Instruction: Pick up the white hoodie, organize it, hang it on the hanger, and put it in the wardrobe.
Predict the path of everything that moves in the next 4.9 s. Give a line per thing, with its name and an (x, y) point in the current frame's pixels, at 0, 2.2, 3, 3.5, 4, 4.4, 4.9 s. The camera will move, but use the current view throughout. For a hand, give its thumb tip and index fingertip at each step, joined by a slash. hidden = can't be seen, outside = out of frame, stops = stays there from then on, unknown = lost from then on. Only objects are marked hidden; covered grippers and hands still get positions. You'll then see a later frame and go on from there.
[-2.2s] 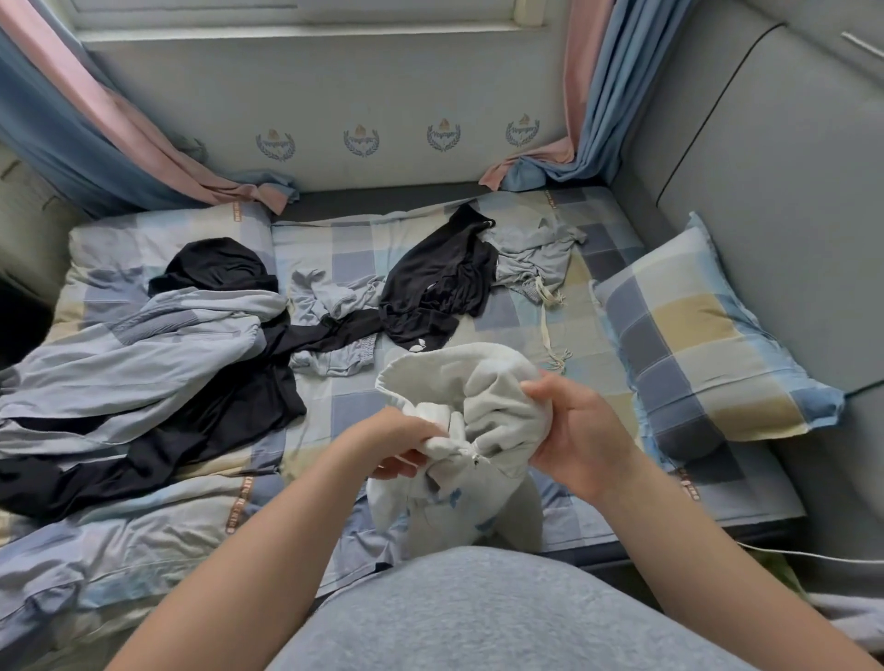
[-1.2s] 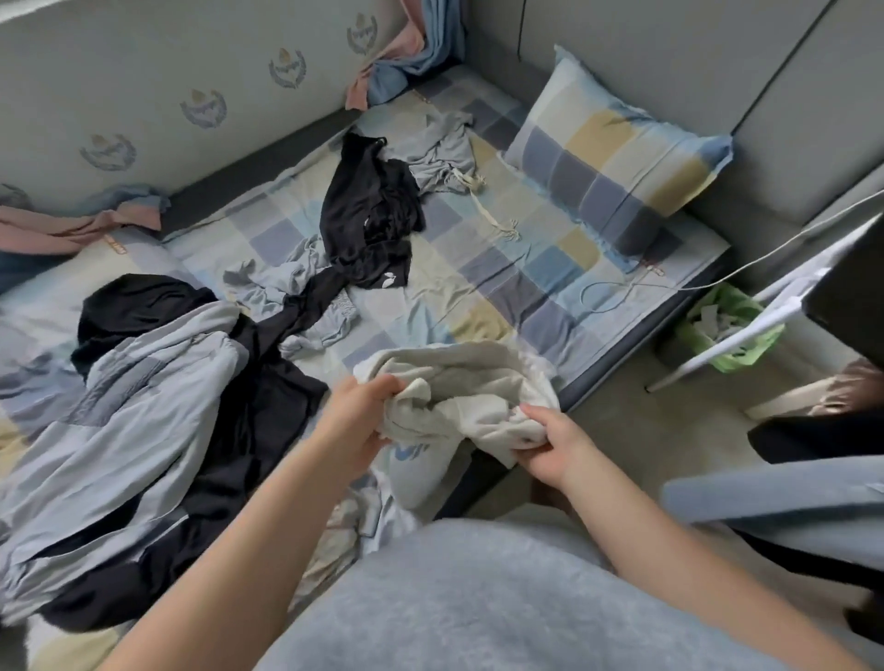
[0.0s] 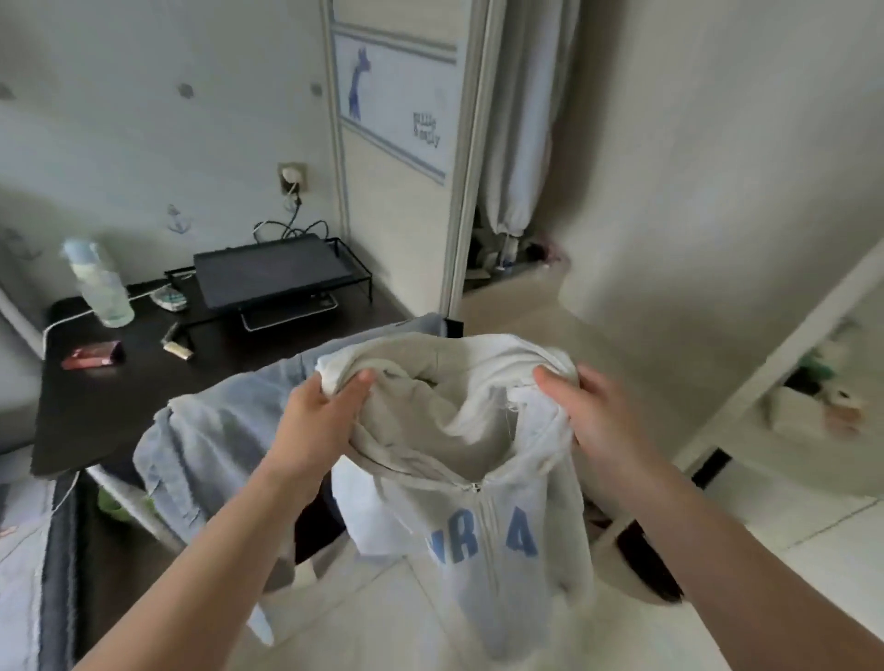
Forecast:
white zip hoodie with blue letters: (470, 491) outside outside outside outside outside hidden
left hand: (369, 367)/(372, 375) outside unknown
right hand: (534, 371)/(536, 395) outside outside unknown

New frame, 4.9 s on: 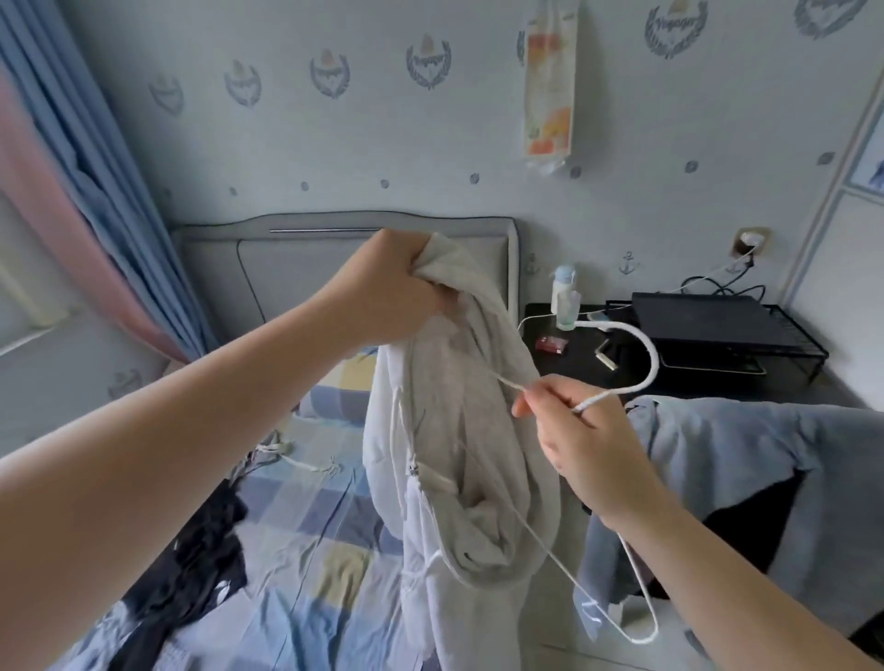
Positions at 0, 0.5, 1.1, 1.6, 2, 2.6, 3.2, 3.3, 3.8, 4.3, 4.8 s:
white zip hoodie with blue letters: (456, 477) (289, 492) (269, 518) (299, 549) (300, 540) (306, 551) (312, 551) (313, 552) (335, 524) (331, 535) (338, 490)
white wire hanger: (552, 463) (373, 458) (356, 454) (353, 452) (328, 430) (300, 455) (341, 466) (342, 462) (374, 461) (364, 474) (348, 410)
left hand: (449, 302)/(450, 293) (342, 371)/(347, 370) (301, 436)/(267, 454) (331, 457)/(288, 484) (306, 433)/(269, 467) (268, 452)/(233, 486) (328, 481)/(282, 508) (330, 481)/(288, 504) (255, 423)/(268, 422) (267, 412)/(280, 415) (281, 362)/(291, 367)
right hand: (530, 390)/(519, 422) (344, 411)/(335, 439) (363, 385)/(372, 431) (380, 416)/(383, 429) (343, 519)/(346, 494) (424, 552)/(425, 551) (362, 479)/(355, 484) (355, 479)/(358, 478) (371, 480)/(378, 436) (359, 452)/(350, 474) (350, 398)/(354, 415)

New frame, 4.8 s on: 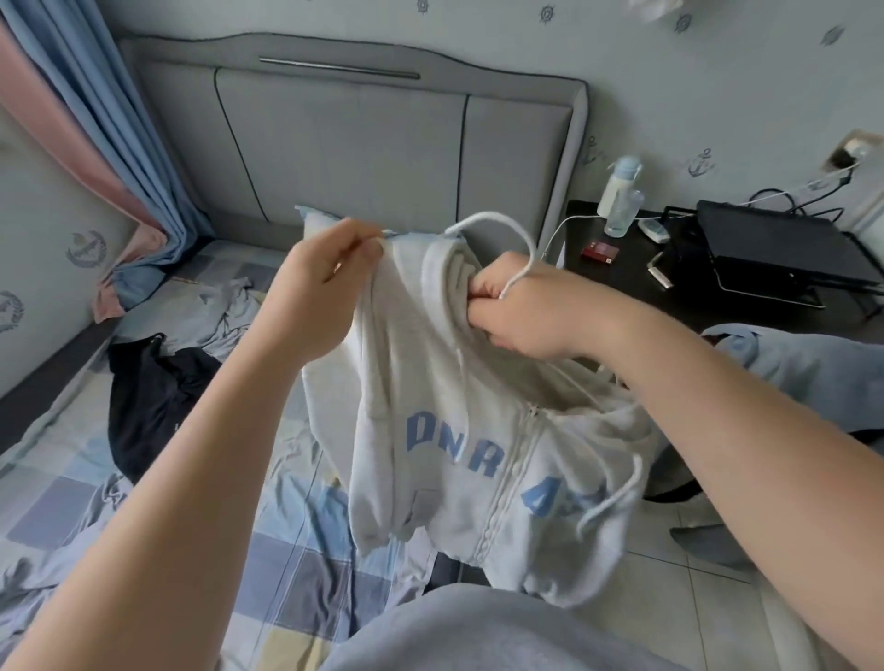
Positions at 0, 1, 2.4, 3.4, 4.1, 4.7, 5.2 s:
white zip hoodie with blue letters: (463, 429) (462, 464) (454, 443) (450, 485) (535, 475) outside outside
white wire hanger: (477, 325) (492, 339) (486, 360) (462, 359) (580, 369) outside outside
left hand: (369, 244)/(386, 254) (347, 351)/(316, 308) (310, 281)/(336, 275) (419, 345)/(400, 356) (531, 350)/(516, 365) outside outside
right hand: (476, 307)/(492, 333) (466, 295)/(472, 333) (473, 348)/(480, 378) (457, 334)/(454, 340) (657, 401)/(697, 426) outside outside

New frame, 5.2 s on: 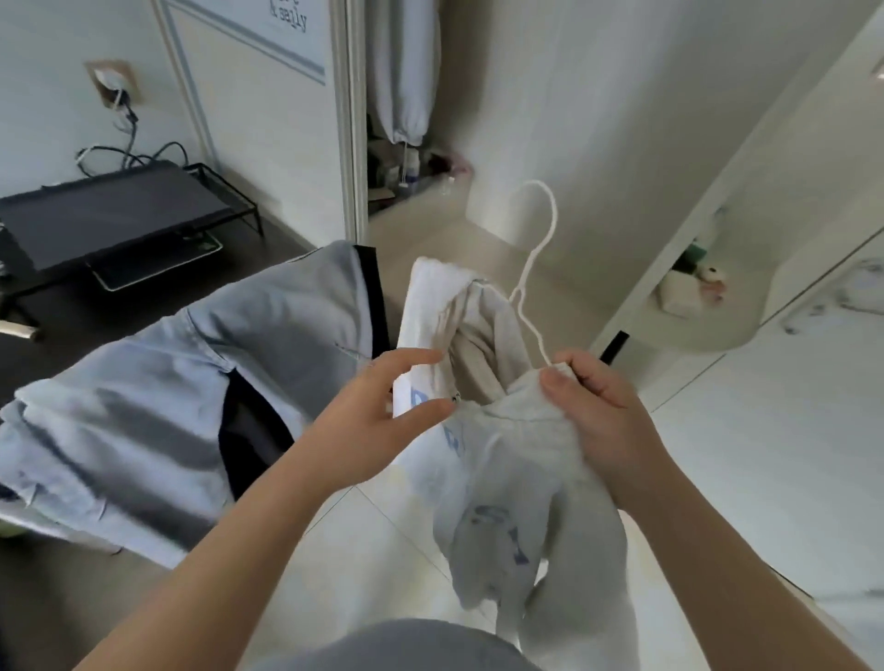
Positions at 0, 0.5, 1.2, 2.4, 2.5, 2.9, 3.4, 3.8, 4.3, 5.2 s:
white zip hoodie with blue letters: (511, 470) (459, 310) outside outside outside outside outside outside outside outside
white wire hanger: (514, 318) (521, 98) outside outside outside outside outside outside outside outside
left hand: (453, 400)/(447, 354) (449, 255)/(444, 246) outside outside outside outside outside outside outside outside
right hand: (539, 372)/(551, 405) (509, 126)/(506, 145) outside outside outside outside outside outside outside outside

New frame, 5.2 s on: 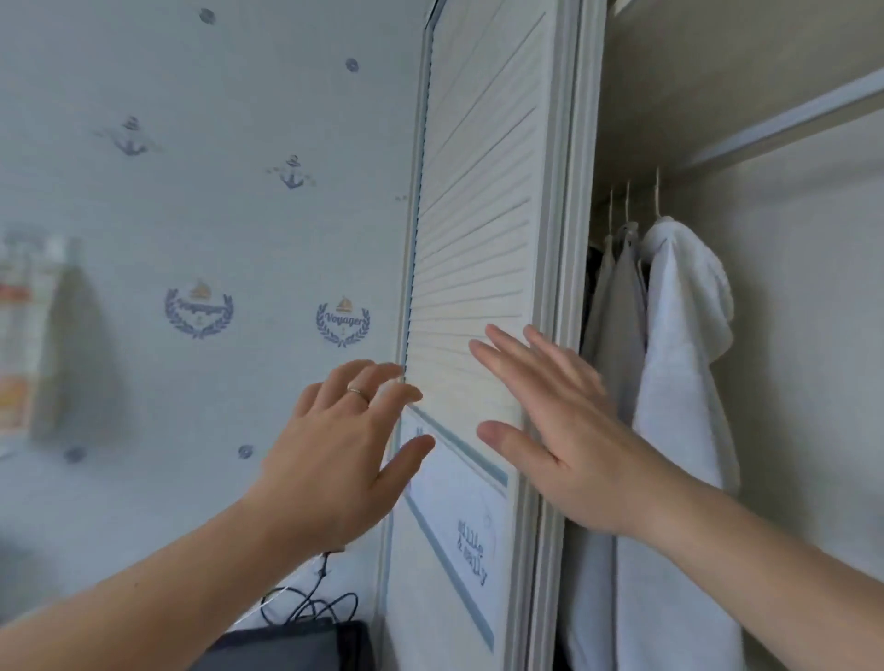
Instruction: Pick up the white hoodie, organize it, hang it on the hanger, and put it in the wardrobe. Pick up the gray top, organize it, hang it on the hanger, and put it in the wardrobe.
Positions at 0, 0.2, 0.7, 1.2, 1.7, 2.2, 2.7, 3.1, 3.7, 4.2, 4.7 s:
left hand: (429, 435)/(416, 402) (159, 591)/(194, 482) unknown
right hand: (486, 421)/(472, 338) (242, 593)/(263, 451) unknown

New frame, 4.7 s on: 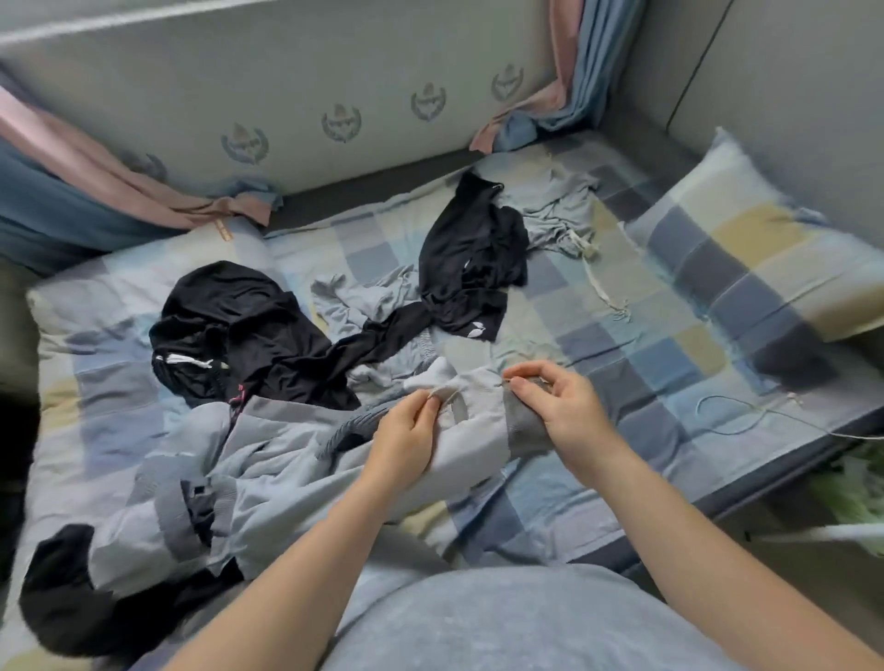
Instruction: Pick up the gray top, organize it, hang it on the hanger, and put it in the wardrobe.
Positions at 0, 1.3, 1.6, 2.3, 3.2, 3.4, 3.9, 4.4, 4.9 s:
gray top with black lining: (318, 463) outside outside outside hidden hidden outside hidden outside
left hand: (435, 398)/(438, 424) outside outside unknown
right hand: (507, 383)/(503, 373) outside outside outside outside outside (335, 608)/(349, 612) outside outside

